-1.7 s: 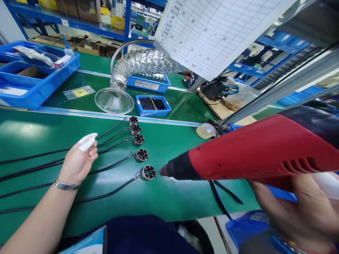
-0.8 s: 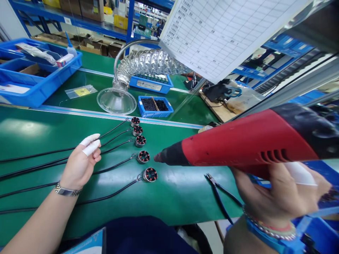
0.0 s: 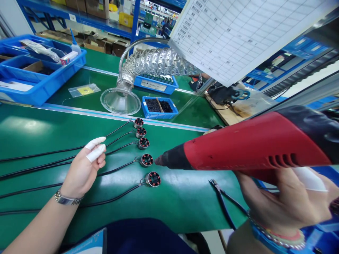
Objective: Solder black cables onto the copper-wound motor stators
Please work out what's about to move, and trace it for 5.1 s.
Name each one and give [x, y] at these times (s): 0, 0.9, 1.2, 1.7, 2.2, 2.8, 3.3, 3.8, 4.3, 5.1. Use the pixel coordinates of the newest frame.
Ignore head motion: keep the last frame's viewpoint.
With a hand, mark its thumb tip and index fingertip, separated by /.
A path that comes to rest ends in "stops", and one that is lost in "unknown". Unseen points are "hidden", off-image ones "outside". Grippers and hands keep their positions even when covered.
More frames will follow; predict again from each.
red heat gun: [253, 143] [229, 124] [229, 124] [219, 110] [215, 110] [201, 100] [200, 97] [175, 76] [169, 77] [170, 77]
left hand: [106, 146]/[105, 139] [110, 152]/[112, 147] [115, 157]/[117, 154] [116, 159]/[118, 158] [119, 162]/[121, 165] [120, 162]/[124, 160] [122, 163]/[125, 161] [127, 165]/[131, 164] stops
right hand: [234, 164]/[274, 160] [217, 145]/[248, 134] [214, 144]/[245, 134] [209, 132]/[231, 118] [204, 132]/[226, 119] [196, 120]/[211, 108] [196, 118]/[212, 105] [180, 100]/[189, 80] [177, 98]/[184, 79] [177, 101]/[183, 81]

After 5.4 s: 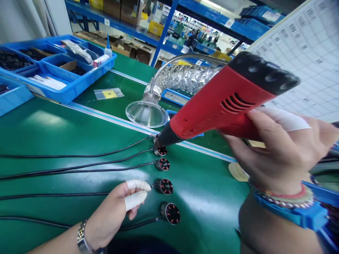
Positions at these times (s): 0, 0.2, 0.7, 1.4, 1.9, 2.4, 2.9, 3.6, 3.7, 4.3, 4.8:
red heat gun: [222, 102] [221, 102] [221, 103] [220, 102] [225, 107] [224, 112] [229, 119] [235, 125] [241, 130] [242, 142] [242, 148]
left hand: [146, 193]/[150, 192] [148, 192]/[151, 190] [147, 191]/[151, 191] [147, 189]/[150, 189] [162, 213]/[160, 222] [158, 217]/[153, 219] [155, 216]/[150, 216] [156, 226]/[149, 225] [155, 227]/[148, 226] [131, 167]/[131, 156] [131, 167]/[130, 156]
right hand: [228, 132]/[246, 111] [226, 131]/[245, 110] [229, 132]/[245, 111] [223, 131]/[242, 110] [227, 136]/[253, 115] [232, 142]/[258, 121] [237, 149]/[268, 129] [242, 157]/[276, 136] [247, 164]/[285, 144] [254, 178]/[303, 164] [257, 183]/[310, 169]

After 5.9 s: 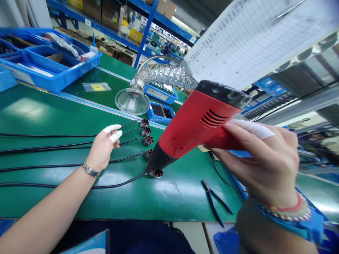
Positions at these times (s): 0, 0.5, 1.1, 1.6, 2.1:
red heat gun: [197, 123] [200, 129] [199, 128] [192, 110] [172, 85]
right hand: [211, 143]/[223, 125] [215, 148]/[227, 130] [213, 148]/[226, 130] [201, 132]/[213, 115] [179, 102]/[188, 88]

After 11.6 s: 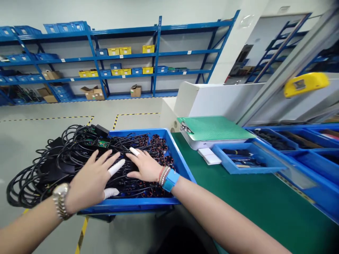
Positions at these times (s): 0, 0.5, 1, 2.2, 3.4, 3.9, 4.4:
black ribbed module with cable: hidden [90, 211] [85, 182] [88, 175] hidden hidden hidden
left hand: [118, 187]/[125, 160] [91, 218]/[93, 192] [80, 178]/[87, 170] [106, 141]/[106, 137] [184, 157]/[185, 144] unknown
right hand: [127, 175]/[127, 155] [127, 178]/[128, 162] [130, 176]/[124, 166] [132, 168]/[133, 153] unknown

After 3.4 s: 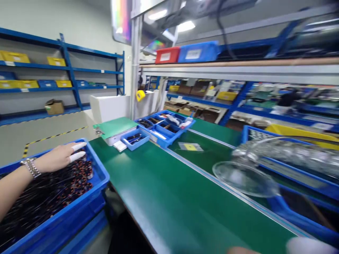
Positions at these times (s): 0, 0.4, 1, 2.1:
left hand: [82, 154]/[87, 145] [206, 186]/[203, 167] outside [183, 208]/[177, 210]

